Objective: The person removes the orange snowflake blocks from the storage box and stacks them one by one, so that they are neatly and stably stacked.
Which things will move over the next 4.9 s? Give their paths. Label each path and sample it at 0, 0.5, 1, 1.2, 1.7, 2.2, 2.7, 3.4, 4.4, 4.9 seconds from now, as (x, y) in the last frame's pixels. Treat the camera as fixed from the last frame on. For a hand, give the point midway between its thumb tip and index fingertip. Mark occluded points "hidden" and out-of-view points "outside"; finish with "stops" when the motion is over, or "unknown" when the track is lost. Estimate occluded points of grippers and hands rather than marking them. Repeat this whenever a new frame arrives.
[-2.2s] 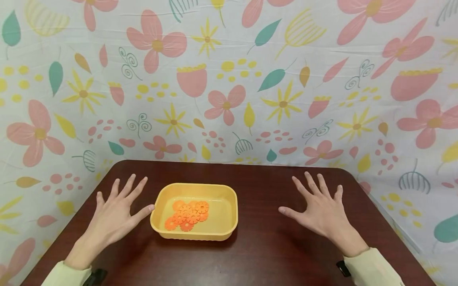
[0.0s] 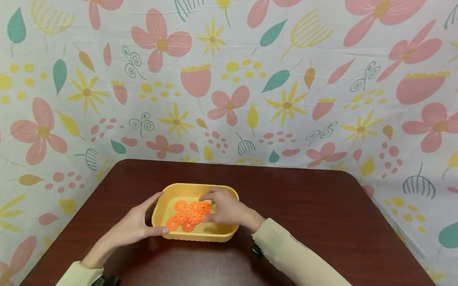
orange snowflake block: (195, 214) (195, 214) (195, 214) (195, 214) (195, 215) (194, 214) (193, 212) (193, 213) (206, 206) (229, 201)
right hand: (209, 210) (204, 216) (203, 219) (203, 219) (203, 218) (202, 216) (202, 214) (202, 214) (214, 207) (238, 201)

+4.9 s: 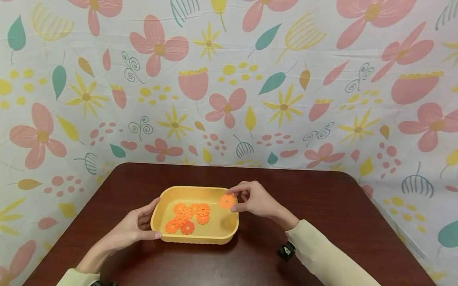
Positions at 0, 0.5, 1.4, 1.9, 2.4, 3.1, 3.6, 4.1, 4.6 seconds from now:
orange snowflake block: (228, 202) (250, 202) (277, 207) (278, 209) stops
right hand: (236, 202) (258, 203) (286, 207) (286, 210) (286, 213) (284, 211) (267, 205) (243, 202) (228, 208)

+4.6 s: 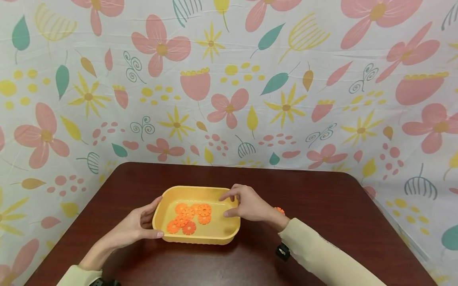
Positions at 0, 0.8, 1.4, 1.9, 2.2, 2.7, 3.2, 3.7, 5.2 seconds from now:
right hand: (229, 208) (214, 210) (211, 213) (213, 211) (213, 213) (213, 215) (211, 216) (210, 215) (208, 215)

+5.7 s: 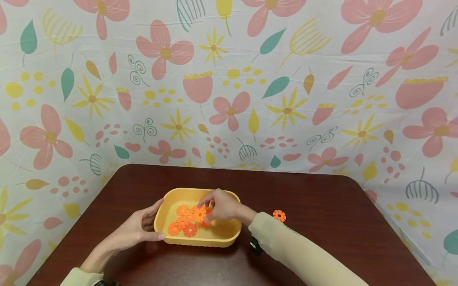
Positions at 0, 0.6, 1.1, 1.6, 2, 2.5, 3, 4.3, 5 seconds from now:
orange snowflake block: (200, 214) (211, 207) (234, 205) (258, 206) (274, 209) (281, 213) stops
right hand: (209, 215) (220, 208) (243, 206) (267, 207) (282, 210) (290, 214) (290, 216) stops

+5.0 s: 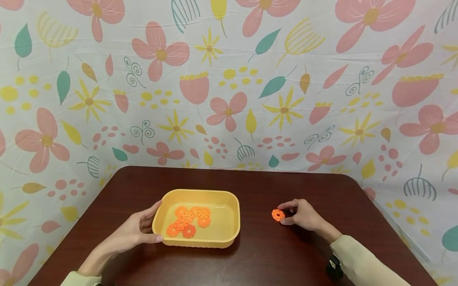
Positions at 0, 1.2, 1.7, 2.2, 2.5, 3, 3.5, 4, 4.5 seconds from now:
right hand: (286, 216) (252, 206) (228, 209) (216, 214) (213, 215) (212, 215) (213, 214) (212, 214) (211, 217)

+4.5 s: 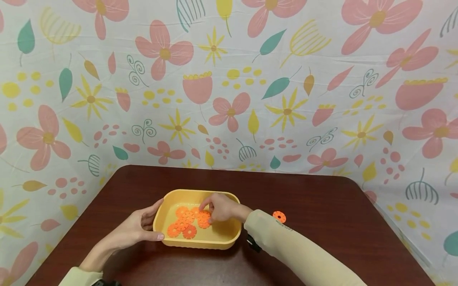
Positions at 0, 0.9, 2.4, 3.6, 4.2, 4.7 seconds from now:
orange snowflake block: (204, 217) (202, 221) (204, 215) (234, 209) (258, 210) (273, 212)
right hand: (212, 218) (212, 222) (214, 216) (244, 208) (267, 210) (281, 213)

